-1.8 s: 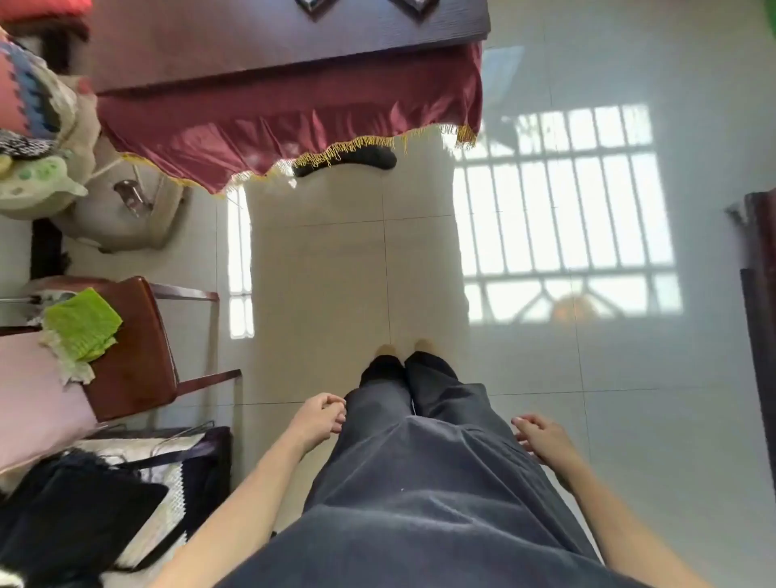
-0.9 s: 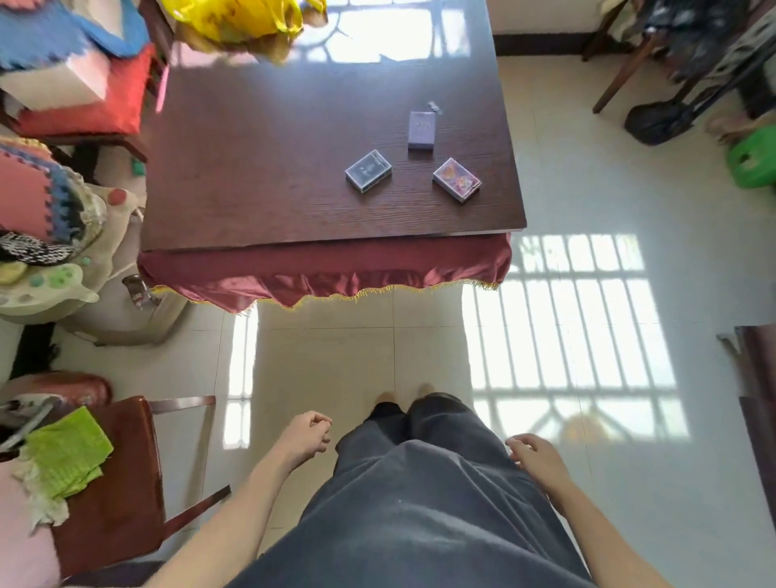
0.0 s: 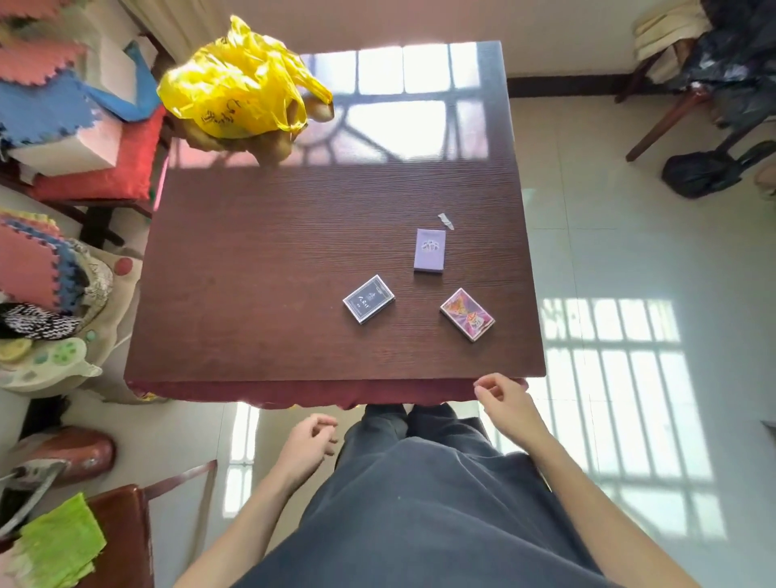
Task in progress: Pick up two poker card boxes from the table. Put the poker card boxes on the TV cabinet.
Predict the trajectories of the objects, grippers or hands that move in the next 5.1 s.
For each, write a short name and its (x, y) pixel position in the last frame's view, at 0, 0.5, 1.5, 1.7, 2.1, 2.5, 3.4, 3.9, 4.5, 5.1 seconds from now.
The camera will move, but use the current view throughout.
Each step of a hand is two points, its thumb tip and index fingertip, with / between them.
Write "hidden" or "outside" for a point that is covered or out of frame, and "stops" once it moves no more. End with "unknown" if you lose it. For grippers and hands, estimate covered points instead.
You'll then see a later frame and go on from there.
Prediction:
dark blue poker card box: (369, 298) (375, 296) (373, 329) (369, 360) (418, 396) (494, 478) outside outside outside outside
pink patterned poker card box: (467, 314) (459, 308) (480, 343) (500, 396) (509, 540) outside outside outside outside outside
left hand: (327, 432)/(338, 431) (366, 317)/(375, 278) (386, 336)/(380, 302) (380, 367)/(375, 333) (417, 416)/(435, 382) (516, 503)/(530, 490) outside outside outside outside
right hand: (478, 393)/(474, 393) (450, 326)/(453, 289) (469, 338)/(485, 307) (490, 388)/(505, 365) (503, 531)/(527, 520) outside outside outside outside outside

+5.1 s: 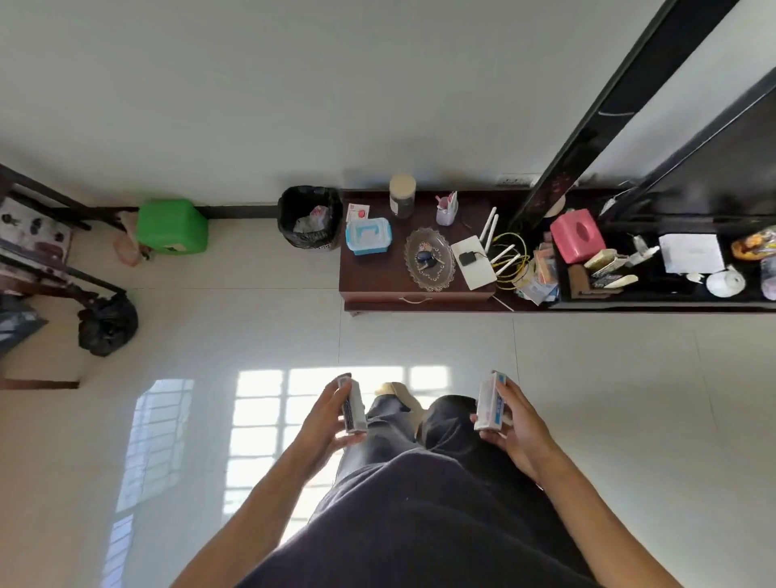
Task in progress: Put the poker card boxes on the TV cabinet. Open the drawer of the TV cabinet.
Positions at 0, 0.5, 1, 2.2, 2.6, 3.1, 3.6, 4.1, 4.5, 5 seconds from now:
dark blue poker card box: (352, 405) (379, 323) (375, 289) (366, 275) stops
pink patterned poker card box: (491, 401) (475, 320) (427, 290) (384, 269) stops
brown wooden drawer: (416, 297) (416, 297) hidden hidden hidden (406, 303) (417, 308) (415, 315) (415, 315) (415, 325)
left hand: (350, 385)/(356, 382) (388, 313)/(380, 300) (375, 284)/(370, 291) (361, 274)/(357, 274) (379, 316)/(379, 318) (390, 290)/(391, 294) (388, 297)/(390, 299) (385, 310)/(385, 313) (386, 311)/(384, 315) (386, 326)/(386, 329)
right hand: (494, 384)/(488, 379) (473, 313)/(474, 297) (418, 285)/(425, 272) (379, 273)/(384, 256) (413, 319)/(414, 316) (418, 313)/(419, 302) (418, 322)/(419, 310) (451, 309)/(450, 315) (449, 314)/(449, 317) (449, 328)/(450, 332)

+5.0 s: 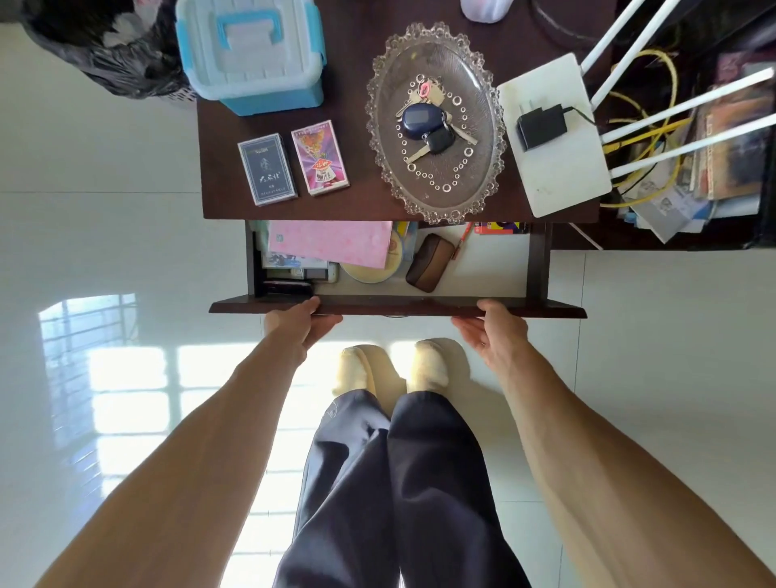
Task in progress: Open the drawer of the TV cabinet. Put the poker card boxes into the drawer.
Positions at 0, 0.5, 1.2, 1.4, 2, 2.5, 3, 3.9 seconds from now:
dark blue poker card box: (267, 169) (267, 169) (267, 169) (267, 169) (265, 158) (264, 170) (317, 299) (407, 321)
pink patterned poker card box: (320, 158) (320, 158) (320, 158) (320, 158) (313, 155) (314, 173) (384, 287) (498, 292)
brown wooden drawer: (398, 279) (396, 299) (398, 309) (390, 315) stops
left hand: (324, 303)/(324, 311) (323, 342)/(325, 351) (303, 351)/(313, 373) (291, 312)/(287, 321) (297, 190)/(248, 132) (297, 197)/(254, 145) (345, 324)/(309, 273) (419, 348)/(401, 298)
right hand: (475, 308)/(474, 312) (475, 345)/(471, 349) (470, 357)/(464, 376) (424, 306)/(424, 313) (317, 189)/(292, 114) (323, 200)/(302, 133) (363, 312)/(394, 289) (473, 300)/(505, 298)

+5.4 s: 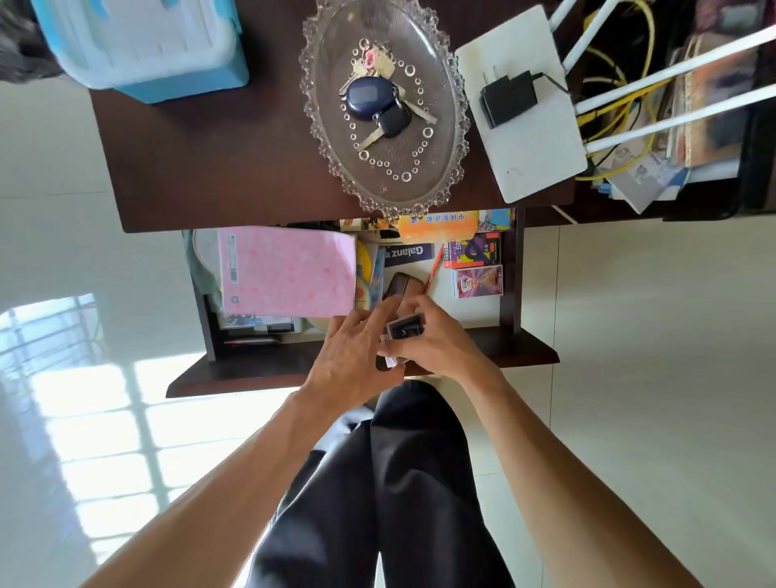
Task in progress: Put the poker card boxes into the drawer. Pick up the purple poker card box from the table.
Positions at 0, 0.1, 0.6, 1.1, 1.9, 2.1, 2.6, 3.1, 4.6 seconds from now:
dark blue poker card box: (405, 327) (414, 324) (452, 315) (469, 311) (476, 310) (476, 310) (476, 310) (476, 310) hidden
left hand: (404, 365)/(395, 294) (405, 370)/(392, 296) (383, 373)/(369, 330) (389, 361)/(372, 322) (377, 356)/(368, 366) (361, 366)/(360, 372) outside unknown
right hand: (377, 351)/(401, 310) (385, 347)/(422, 309) (426, 319)/(462, 308) (456, 317)/(486, 307) (461, 322)/(471, 292) (463, 327)/(461, 325) outside unknown

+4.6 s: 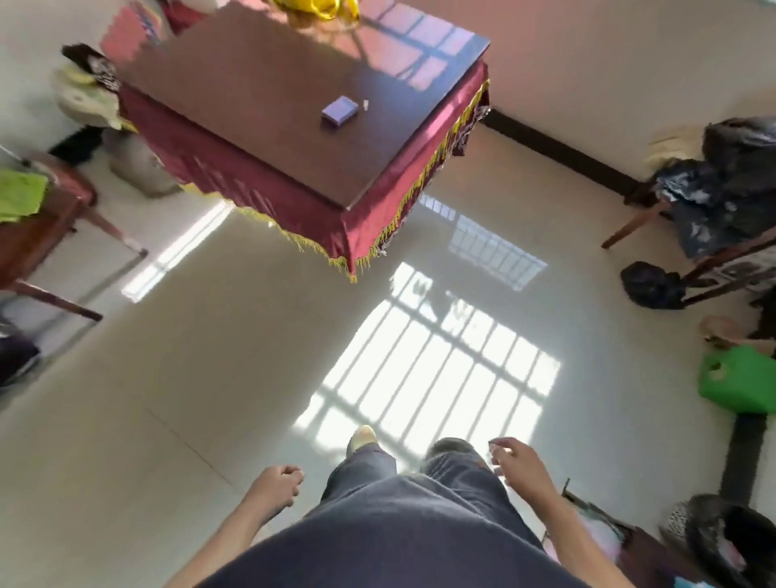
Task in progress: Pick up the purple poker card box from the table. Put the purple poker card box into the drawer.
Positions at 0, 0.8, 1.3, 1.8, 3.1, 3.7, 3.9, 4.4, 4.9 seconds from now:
purple poker card box: (339, 110) (339, 110) (339, 110) (339, 110) (342, 105) (329, 117) (310, 136) (232, 256) (122, 369)
left hand: (298, 479)/(303, 485) (193, 387)/(200, 391) (113, 279)/(118, 283) (186, 158)/(191, 164) (181, 131)/(184, 137) (177, 125)/(179, 127) (170, 124)/(171, 126) (191, 144)/(190, 148) (247, 230)/(245, 234)
right hand: (496, 453)/(488, 452) (338, 269)/(340, 275) (290, 236)/(288, 240) (309, 258)/(303, 259) (322, 101)/(342, 98) (311, 110)/(336, 102) (289, 124)/(321, 122) (220, 232)/(247, 255) (122, 344)/(127, 377)

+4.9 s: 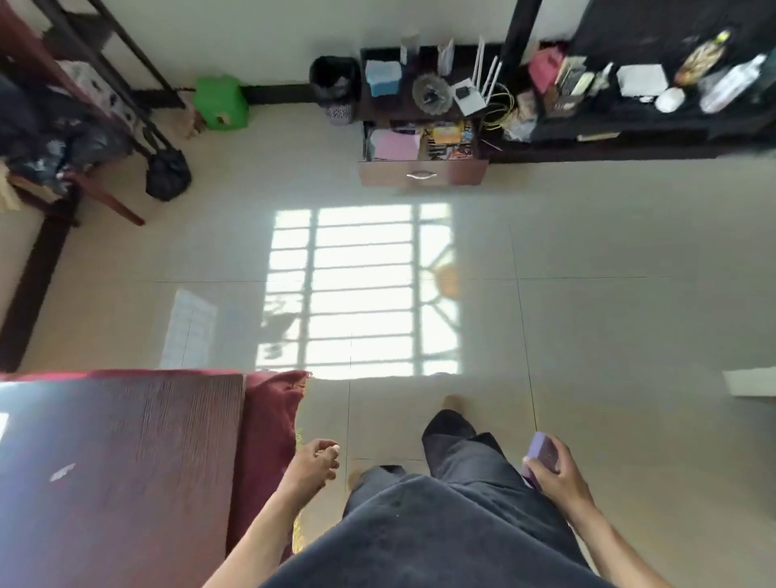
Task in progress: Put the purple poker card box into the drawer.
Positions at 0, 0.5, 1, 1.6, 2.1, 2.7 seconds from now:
purple poker card box: (540, 456) (531, 306) (507, 204) (513, 100) (498, 44) (491, 29)
left hand: (332, 452)/(338, 455) (358, 366)/(359, 370) (371, 216)/(372, 224) (386, 134)/(388, 140) (378, 85)/(379, 93) (413, 26)/(416, 30)
right hand: (524, 469)/(540, 446) (526, 301)/(529, 292) (509, 196)/(511, 192) (515, 89)/(515, 89) (495, 38)/(501, 33) (487, 30)/(493, 21)

